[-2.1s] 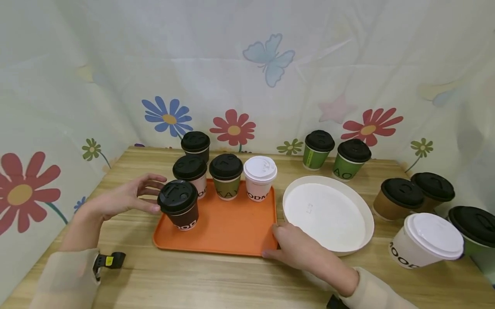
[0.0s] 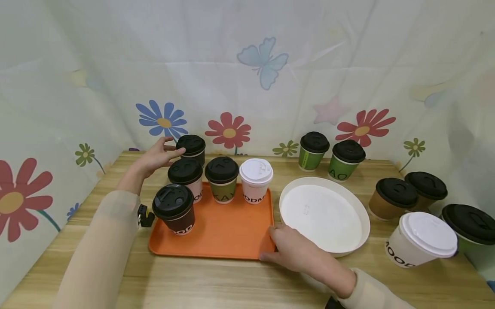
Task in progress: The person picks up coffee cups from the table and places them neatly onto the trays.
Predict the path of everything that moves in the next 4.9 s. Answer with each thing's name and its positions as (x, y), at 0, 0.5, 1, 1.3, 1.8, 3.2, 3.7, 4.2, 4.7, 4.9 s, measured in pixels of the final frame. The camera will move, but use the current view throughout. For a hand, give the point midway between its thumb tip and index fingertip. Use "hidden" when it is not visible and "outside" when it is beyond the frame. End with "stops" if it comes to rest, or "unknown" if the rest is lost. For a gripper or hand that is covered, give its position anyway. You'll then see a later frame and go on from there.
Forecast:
dark brown cup with black lid: (192, 149) (191, 149) (182, 150) (174, 154) (173, 155) (149, 151) (152, 141) (174, 143) (200, 161) (208, 169)
left hand: (184, 143) (191, 144) (183, 146) (174, 150) (172, 149) (147, 142) (150, 132) (170, 136) (200, 153) (211, 163)

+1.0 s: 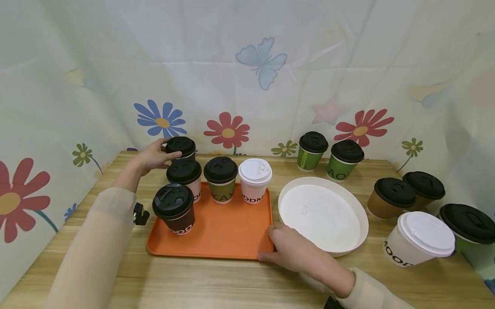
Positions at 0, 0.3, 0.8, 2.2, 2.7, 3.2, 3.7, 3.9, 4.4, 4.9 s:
dark brown cup with black lid: (181, 150) (173, 154) (171, 155) (147, 151) (151, 141) (173, 143) (199, 161) (207, 169) (218, 185) (227, 208)
left hand: (182, 146) (173, 150) (171, 149) (145, 141) (148, 132) (169, 136) (199, 153) (210, 163) (221, 180) (232, 198)

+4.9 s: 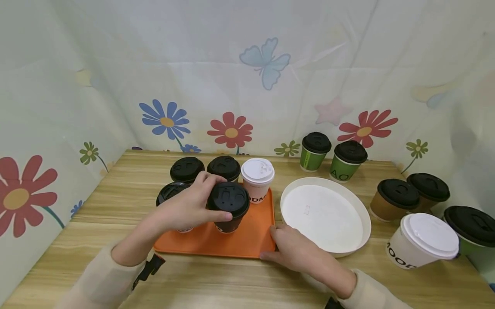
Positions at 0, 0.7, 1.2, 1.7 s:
left hand: (234, 197) (235, 199) (243, 210) (237, 205)

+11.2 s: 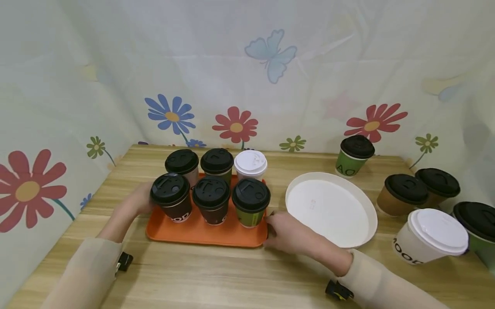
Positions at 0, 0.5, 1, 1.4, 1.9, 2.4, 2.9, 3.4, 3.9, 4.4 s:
dark brown lettered cup with black lid: (173, 197) (168, 197) (156, 193) (149, 190) stops
dark brown cup with black lid: (212, 200) (207, 199) (194, 195) (186, 192) stops
orange rectangular tray: (209, 218) (204, 216) (192, 213) (185, 209) stops
round white tray: (331, 209) (331, 209) (331, 209) (331, 209) (331, 209) (331, 209) (330, 210) (320, 209) (314, 209) (312, 213)
green striped cup with black lid: (251, 203) (246, 202) (232, 197) (223, 193) stops
pink cup with black lid: (183, 167) (179, 166) (167, 162) (160, 160) stops
olive cup with black lid: (217, 165) (213, 164) (201, 160) (193, 158) stops
pale pink cup with white lid: (251, 166) (246, 165) (233, 161) (225, 158) stops
right hand: (269, 235) (261, 232) (249, 228) (240, 223) (246, 215) (290, 222) (298, 226) (296, 232) (289, 233) (289, 228)

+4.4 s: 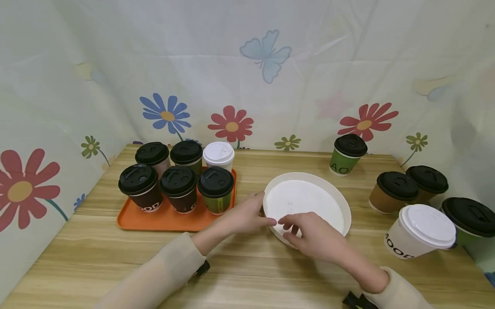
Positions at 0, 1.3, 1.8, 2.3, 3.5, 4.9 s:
green lettered cup with black lid: (347, 154) (347, 154) (347, 154) (345, 152) (292, 184) (279, 194)
right hand: (284, 226) (355, 148) (355, 146) (353, 144) (297, 178) (324, 206)

